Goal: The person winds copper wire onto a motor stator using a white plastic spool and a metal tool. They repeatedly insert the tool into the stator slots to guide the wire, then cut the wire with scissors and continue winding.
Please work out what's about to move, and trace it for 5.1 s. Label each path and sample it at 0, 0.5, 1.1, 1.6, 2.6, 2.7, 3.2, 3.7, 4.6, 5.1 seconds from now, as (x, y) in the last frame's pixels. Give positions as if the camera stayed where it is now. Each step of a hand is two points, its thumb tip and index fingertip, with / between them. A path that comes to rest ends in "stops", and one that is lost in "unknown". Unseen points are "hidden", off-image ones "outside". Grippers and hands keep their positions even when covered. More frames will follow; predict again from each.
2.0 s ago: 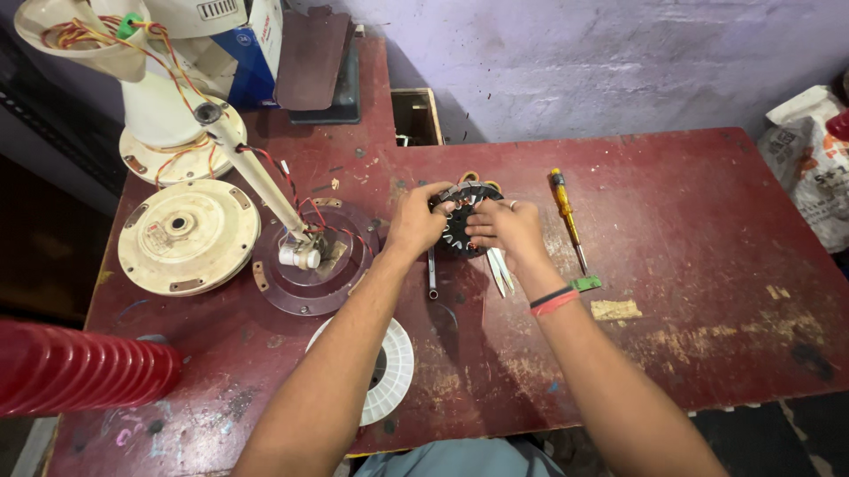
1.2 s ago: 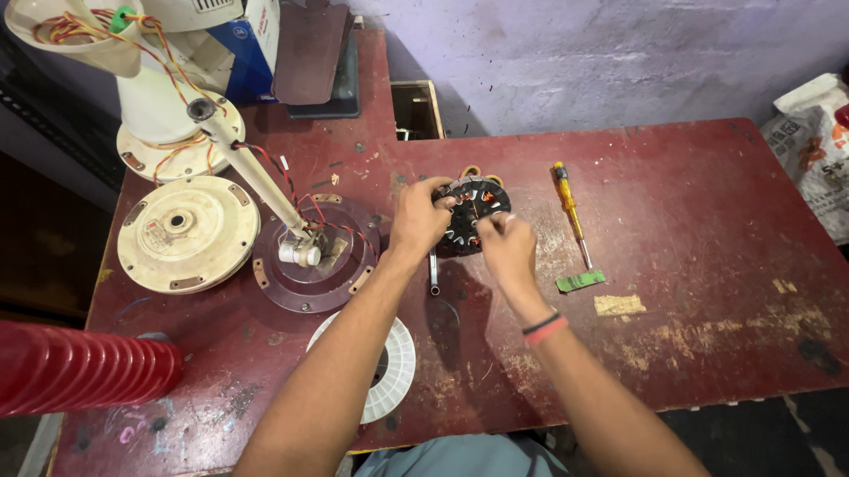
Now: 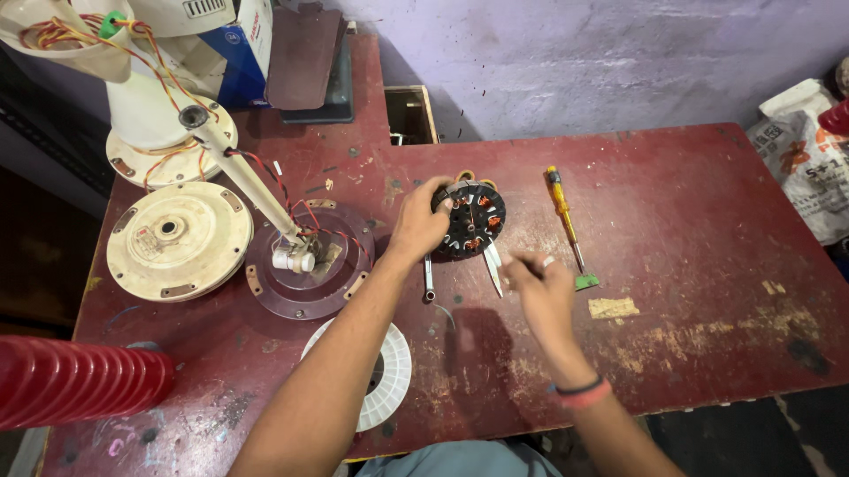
black round motor stator: (467, 219) (462, 219) (464, 223) (467, 221) (488, 232) (488, 232) (478, 230) (485, 230) (476, 224) (468, 220)
thin copper wire strand: (501, 270) (497, 301) (491, 340) (489, 331) (486, 315) (489, 321) (471, 394) (473, 258) (489, 323) (486, 337)
left hand: (449, 200)/(451, 179) (461, 202)/(454, 181) (454, 208)/(452, 183) (457, 207)/(452, 185) (474, 237)/(484, 202) (476, 237)/(485, 203) (475, 237)/(488, 213) (475, 237)/(470, 218) (464, 219)/(464, 196) (462, 206)/(453, 195)
right hand: (510, 261)/(508, 254) (466, 204)/(476, 202) (458, 209)/(472, 218) (490, 356)/(497, 356) (488, 262)/(486, 254) (492, 255)/(489, 247) (495, 219)/(493, 213) (477, 256)/(476, 251) (491, 319)/(489, 321) (490, 337)/(489, 343)

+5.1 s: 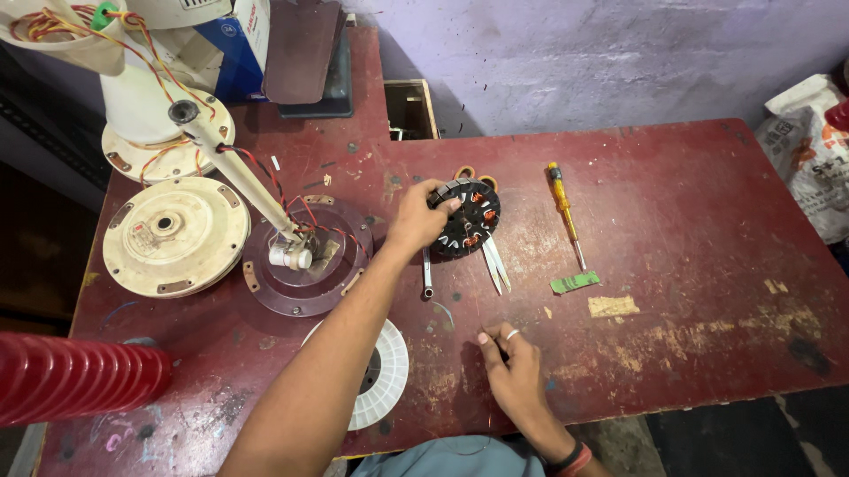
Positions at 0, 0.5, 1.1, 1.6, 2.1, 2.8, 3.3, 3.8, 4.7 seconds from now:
black round motor stator: (463, 216) (464, 216) (463, 218) (462, 215) (465, 217) (470, 219) (476, 218) (475, 221) (483, 222)
thin copper wire strand: (480, 334) hidden hidden hidden (492, 298) hidden hidden hidden (503, 290)
left hand: (456, 202)/(448, 190) (460, 200)/(452, 186) (459, 203)/(458, 177) (458, 202)/(454, 182) (460, 203)/(455, 181) (463, 208)/(466, 182) (466, 215)/(479, 188) (467, 216)/(477, 189) (472, 218)/(486, 192)
right hand: (484, 334)/(483, 339) (481, 348)/(479, 343) (458, 214)/(470, 204) (460, 206)/(471, 210) (494, 303)/(497, 298) (505, 338)/(513, 321) (485, 224)/(474, 226) (483, 235)/(477, 239) (513, 306)/(515, 296)

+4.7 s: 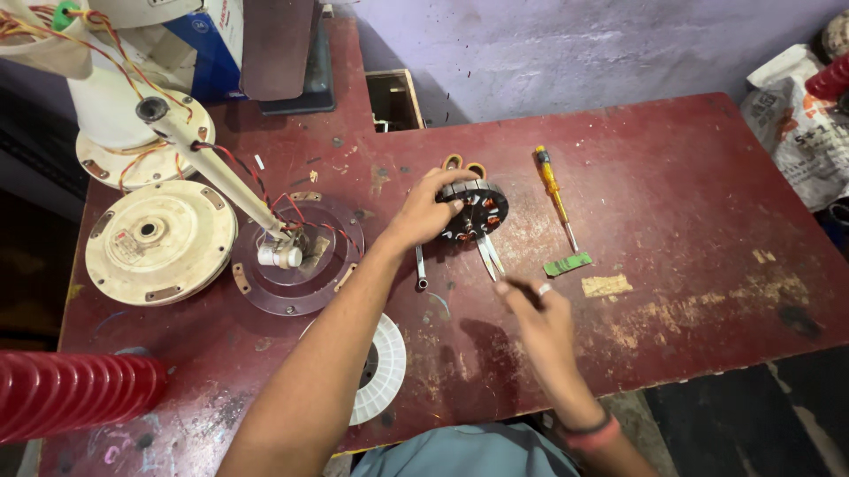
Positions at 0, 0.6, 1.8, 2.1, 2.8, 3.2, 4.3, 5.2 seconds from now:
black round motor stator: (471, 209) (471, 211) (471, 211) (465, 208) (472, 217) (470, 207) (455, 204) (470, 207)
thin copper wire strand: (494, 276) hidden (463, 233) (475, 277) (479, 301) (483, 291) (489, 329) hidden
left hand: (459, 206)/(473, 179) (456, 223)/(477, 192) (451, 216)/(451, 194) (450, 209)/(454, 181) (475, 218)/(474, 196) (468, 197)/(462, 186) (440, 200)/(443, 177) (450, 211)/(462, 184)
right hand: (504, 290)/(506, 281) (479, 227)/(477, 219) (468, 234)/(465, 226) (478, 281)/(473, 274) (490, 310)/(480, 306) (492, 296)/(482, 300) (495, 329)/(491, 328) (493, 220)/(498, 212)

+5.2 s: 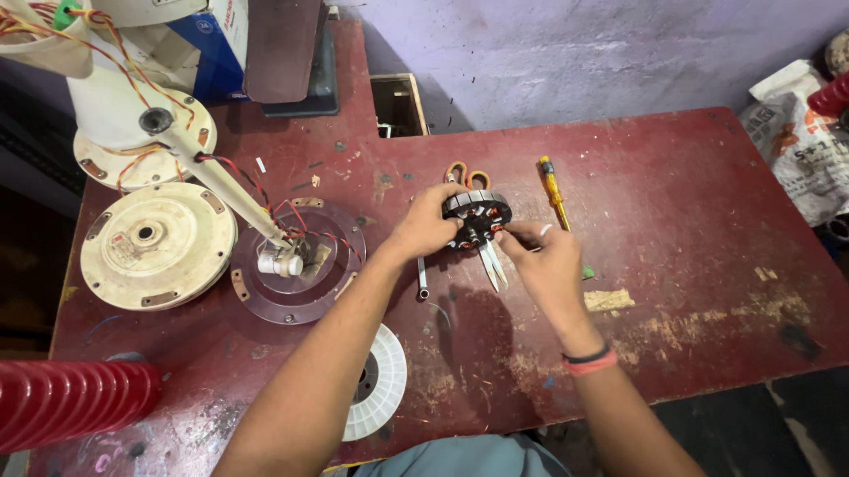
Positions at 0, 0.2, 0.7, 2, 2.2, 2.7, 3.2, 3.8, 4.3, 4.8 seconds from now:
black round motor stator: (476, 219) (475, 218) (471, 219) (462, 221) (456, 227) (465, 226) (461, 216) (461, 213) stops
thin copper wire strand: hidden hidden hidden hidden hidden hidden hidden (553, 349) (531, 233) (516, 211)
left hand: (456, 222)/(470, 194) (457, 224)/(472, 196) (456, 228)/(474, 200) (432, 208)/(449, 198) (431, 217)/(452, 211) (433, 219)/(453, 206) (452, 194)/(449, 182) (445, 191)/(441, 180) (530, 231)/(534, 247) (505, 214)/(504, 228)
right hand: (501, 234)/(506, 226) (483, 230)/(491, 223) (479, 221)/(486, 218) (464, 236)/(470, 209) (455, 256)/(467, 217) (470, 242)/(484, 217) (495, 210)/(495, 186) (569, 367)/(535, 332) (537, 230)/(535, 221) (541, 172)/(543, 173)

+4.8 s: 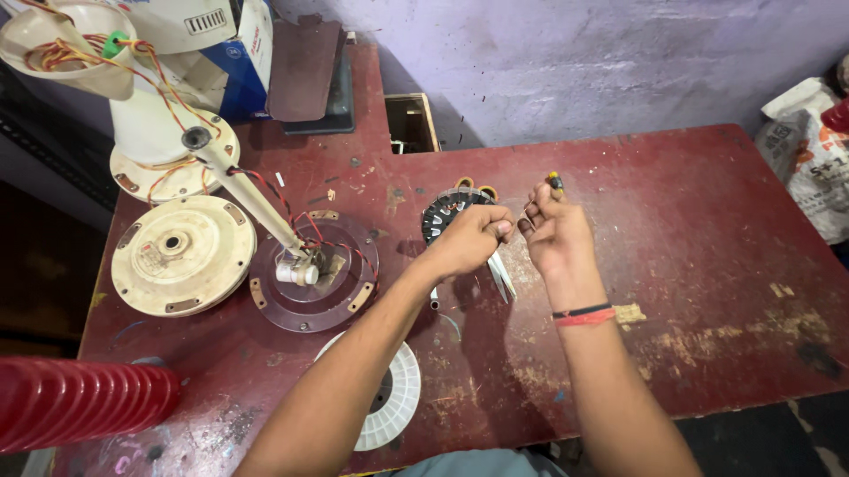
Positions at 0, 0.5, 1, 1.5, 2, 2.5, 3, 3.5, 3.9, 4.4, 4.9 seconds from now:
thin copper wire strand: (517, 225) (559, 223) (519, 229) (524, 230) (525, 231) (527, 232) (529, 233) (528, 237) (532, 240) (539, 256) (514, 247)
left hand: (507, 228)/(505, 242) (445, 177)/(451, 190) (509, 226)/(517, 229) (513, 235)/(523, 238) (517, 245)/(530, 249) (519, 238)/(530, 245) (517, 234)/(526, 242) (508, 238)/(519, 245) (516, 247)/(526, 252) (520, 259)/(530, 261) (512, 253)/(516, 257)
right hand: (542, 188)/(544, 189) (583, 197)/(583, 184) (534, 214)/(523, 205) (536, 196)/(529, 195) (645, 163)/(646, 165) (540, 207)/(535, 202) (550, 196)/(545, 194) (568, 209)/(555, 200) (549, 207)/(544, 201) (571, 243)/(559, 235) (528, 240)/(524, 236)

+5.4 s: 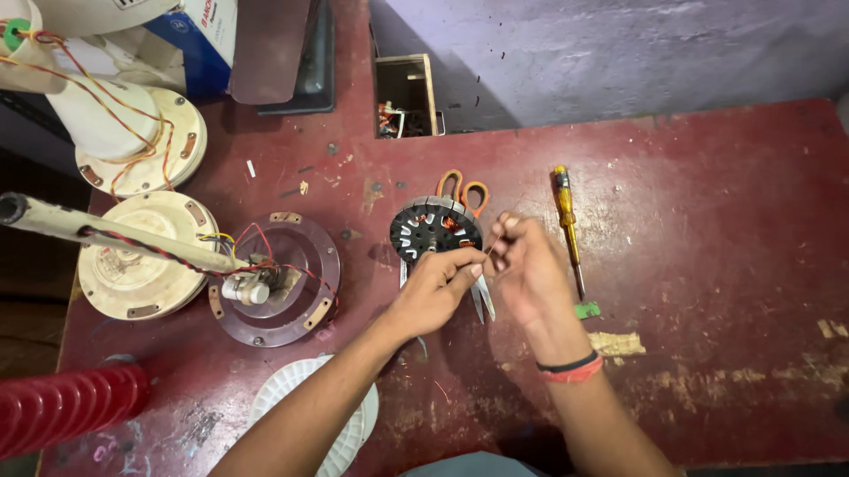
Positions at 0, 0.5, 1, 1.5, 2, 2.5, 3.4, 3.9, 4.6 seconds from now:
black round motor stator: (435, 236) (435, 236) (427, 261) (428, 260) (426, 262) (429, 265) (423, 259) stops
thin copper wire strand: (490, 252) (438, 222) (386, 193) (404, 185) (405, 187) (424, 187) (429, 205) hidden hidden
left hand: (479, 266)/(487, 271) (428, 246)/(442, 249) (392, 203)/(401, 220) (405, 204)/(402, 214) (405, 205)/(402, 213) (418, 214)/(415, 218) (430, 218)/(427, 198) (426, 236)/(431, 211) (420, 233)/(432, 217)
right hand: (511, 224)/(507, 222) (585, 142)/(580, 142) (465, 243)/(436, 224) (471, 254)/(447, 247) (465, 234)/(470, 218) (474, 232)/(473, 212) (440, 193)/(471, 179) (494, 164)/(516, 165) (600, 170)/(627, 169)

